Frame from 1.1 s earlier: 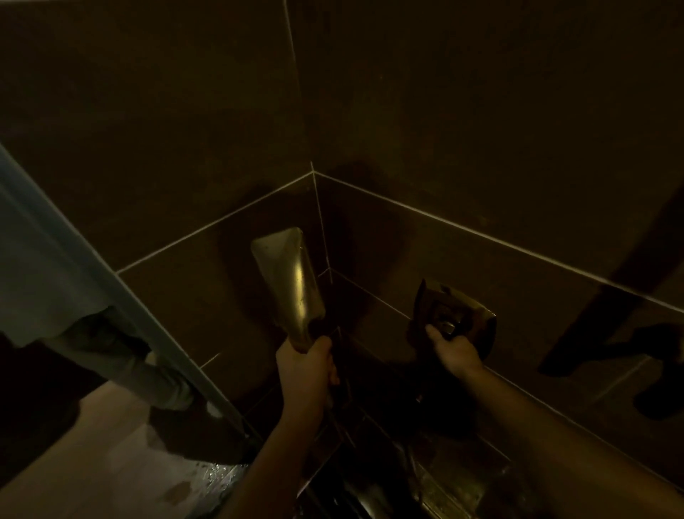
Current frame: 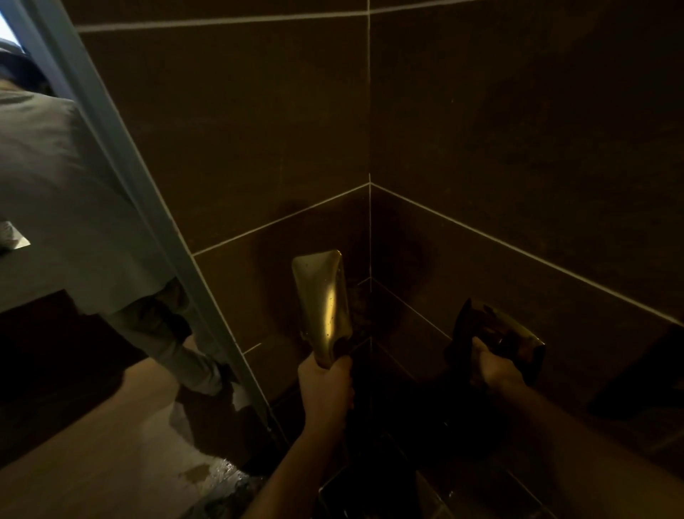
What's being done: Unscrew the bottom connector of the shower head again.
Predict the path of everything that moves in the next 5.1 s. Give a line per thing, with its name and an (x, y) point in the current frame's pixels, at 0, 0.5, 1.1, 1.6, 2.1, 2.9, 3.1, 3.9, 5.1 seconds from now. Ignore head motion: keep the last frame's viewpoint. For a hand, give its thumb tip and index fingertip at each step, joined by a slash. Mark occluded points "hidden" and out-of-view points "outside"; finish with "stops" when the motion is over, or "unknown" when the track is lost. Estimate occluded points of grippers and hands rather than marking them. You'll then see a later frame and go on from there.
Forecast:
gold handheld shower head: (323, 305) (319, 306) (313, 306) (319, 311) (322, 308) (326, 305) (323, 301) (323, 297) (335, 292)
metal shower faucet lever: (489, 354) (490, 356) (489, 356) (489, 357) (481, 365) stops
left hand: (345, 364)/(346, 360) (341, 366)/(342, 363) (338, 362)/(337, 363) (345, 365)/(341, 367) (349, 364)/(345, 363) (353, 353)/(349, 355) (350, 351)/(345, 352) (348, 347)/(343, 347) (357, 337)/(352, 336)
right hand: (475, 339)/(481, 367) (473, 337)/(479, 369) (478, 349)/(484, 359) (475, 342)/(482, 375) (461, 377)/(476, 381) (475, 389)/(471, 382) (475, 391)/(470, 384) (476, 390)/(483, 381) (479, 389)/(474, 388)

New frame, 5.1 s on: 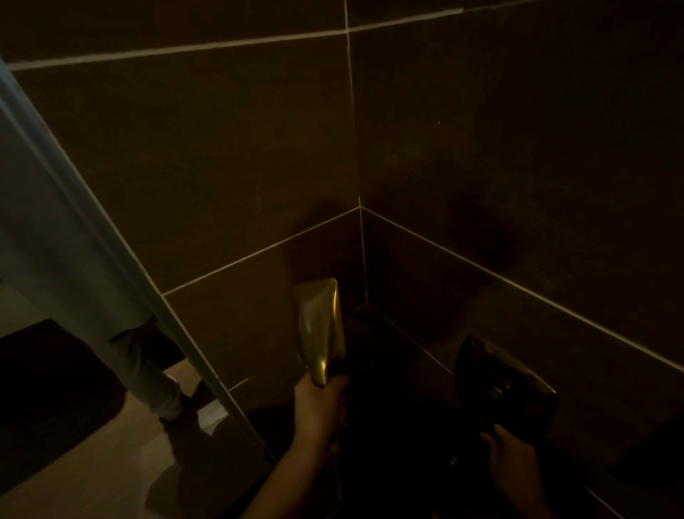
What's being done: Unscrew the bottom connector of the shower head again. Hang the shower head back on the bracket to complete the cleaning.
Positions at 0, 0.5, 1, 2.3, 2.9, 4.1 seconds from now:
gold handheld shower head: (320, 330) (353, 342) (480, 397) hidden hidden hidden
left hand: (343, 381)/(338, 380) (363, 394)/(357, 382) (456, 463)/(470, 458) unknown
right hand: (484, 436)/(478, 436) (474, 463)/(485, 436) (443, 500)/(449, 481) unknown

